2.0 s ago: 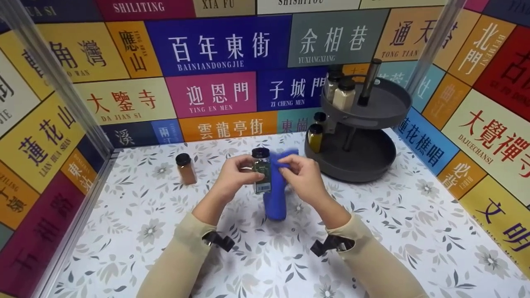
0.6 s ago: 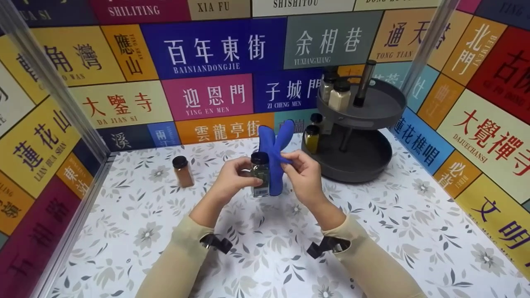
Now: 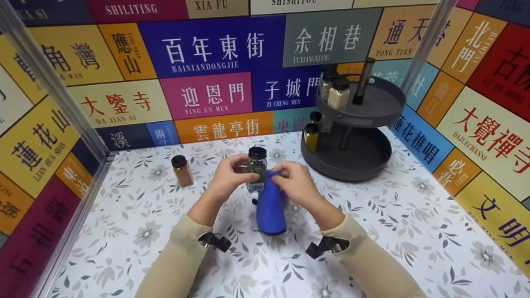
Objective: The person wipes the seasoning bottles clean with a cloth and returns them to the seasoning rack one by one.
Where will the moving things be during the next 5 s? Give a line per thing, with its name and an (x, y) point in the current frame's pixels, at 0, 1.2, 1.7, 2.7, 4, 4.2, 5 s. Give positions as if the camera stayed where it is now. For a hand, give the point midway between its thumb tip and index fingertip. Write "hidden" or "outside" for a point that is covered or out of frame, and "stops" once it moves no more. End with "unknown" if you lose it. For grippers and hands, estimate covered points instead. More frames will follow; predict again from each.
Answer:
blue cloth with black edging: (271, 204) (276, 161) (266, 205) (270, 176) (267, 209) stops
right hand: (276, 172) (285, 156) (276, 172) (281, 161) (274, 179) stops

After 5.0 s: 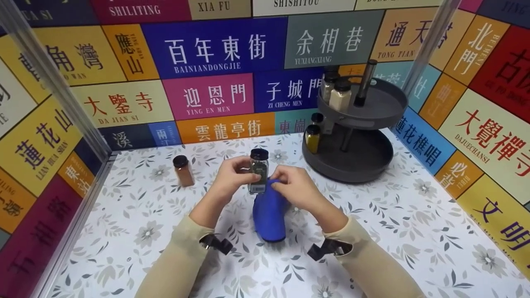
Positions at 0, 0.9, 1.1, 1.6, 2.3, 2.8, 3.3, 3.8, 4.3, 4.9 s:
green herb jar with black cap: (258, 171) (258, 171) (263, 176) (258, 170) (256, 167) (258, 169) (259, 168) (251, 163) stops
blue cloth with black edging: (269, 211) (268, 193) (277, 161) (266, 206) (268, 207) (274, 175) (272, 183) (267, 203) (258, 199) (261, 195)
left hand: (264, 167) (264, 167) (268, 171) (265, 167) (262, 163) (264, 164) (266, 164) (258, 159) (255, 153) (257, 154)
right hand: (277, 178) (280, 166) (288, 157) (277, 170) (276, 175) (282, 163) (283, 161) (275, 173) (278, 167) (282, 164)

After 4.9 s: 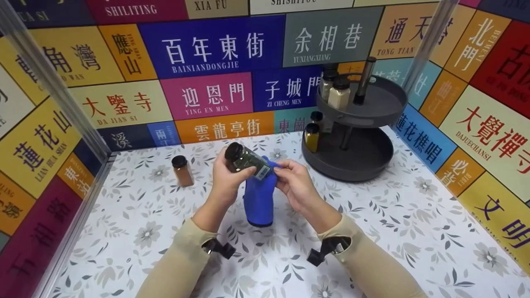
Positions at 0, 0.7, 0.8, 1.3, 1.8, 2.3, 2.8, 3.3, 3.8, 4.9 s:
green herb jar with black cap: (247, 161) (241, 157) (234, 153) (246, 161) (288, 152) (316, 143) (324, 146) stops
blue cloth with black edging: (260, 195) (258, 198) (261, 200) (292, 200) stops
left hand: (256, 154) (247, 148) (241, 146) (254, 158) (295, 151) (322, 140) (327, 143) (327, 145) (298, 152) (182, 152)
right hand: (281, 164) (279, 165) (280, 164) (316, 168) (336, 162) (343, 166) (341, 166) (342, 166) (342, 166) (315, 163)

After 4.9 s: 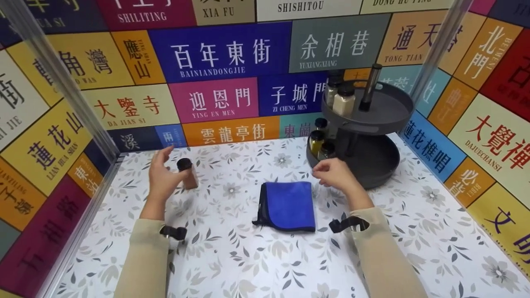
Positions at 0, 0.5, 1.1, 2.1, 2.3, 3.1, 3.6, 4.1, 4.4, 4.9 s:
orange spice jar with black cap: (188, 174) (188, 174) (186, 167) (253, 185) (253, 187) (255, 190) (259, 191) stops
blue cloth with black edging: (287, 205) (287, 205) (288, 202) (282, 161) (278, 165) (281, 167) (274, 188) (275, 191) (279, 190) (279, 192)
left hand: (187, 155) (190, 167) (193, 164) (262, 182) (264, 187) (266, 191) stops
right hand: (319, 169) (307, 180) (306, 177) (279, 175) (276, 181) (276, 183) (284, 186) (284, 179) (284, 190) (281, 174)

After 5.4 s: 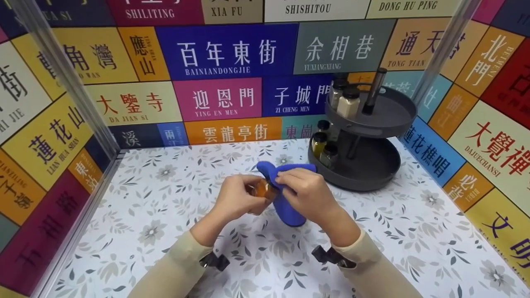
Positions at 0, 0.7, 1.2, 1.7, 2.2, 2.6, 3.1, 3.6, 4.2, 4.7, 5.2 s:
orange spice jar with black cap: (263, 190) (266, 190) (266, 191) (266, 191) (267, 192) (266, 192) (265, 192) (264, 190) (264, 192) (266, 182) (258, 174)
blue cloth with black edging: (284, 190) (284, 197) (283, 199) (286, 204) (288, 206) (290, 206) (291, 206) (287, 207) (290, 204) (277, 182) (268, 205)
left hand: (271, 189) (271, 193) (273, 194) (272, 193) (274, 195) (273, 196) (273, 195) (272, 194) (271, 195) (272, 176) (266, 167)
right hand: (285, 178) (286, 176) (287, 179) (288, 179) (288, 179) (287, 181) (286, 182) (285, 183) (284, 181) (289, 164) (278, 179)

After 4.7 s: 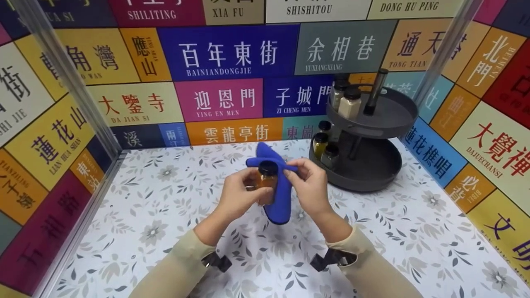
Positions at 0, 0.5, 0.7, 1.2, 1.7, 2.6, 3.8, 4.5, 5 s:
orange spice jar with black cap: (267, 183) (259, 174) (263, 178) (261, 176) (261, 175) (262, 177) (258, 174) (263, 178) (257, 173)
blue cloth with black edging: (278, 182) (269, 206) (271, 204) (270, 173) (270, 190) (272, 189) (272, 190) (276, 169) (266, 209)
left hand: (273, 177) (267, 168) (271, 172) (270, 170) (269, 169) (270, 170) (267, 167) (271, 173) (266, 168)
right hand: (290, 164) (279, 179) (284, 175) (282, 175) (284, 172) (283, 170) (282, 175) (285, 170) (279, 179)

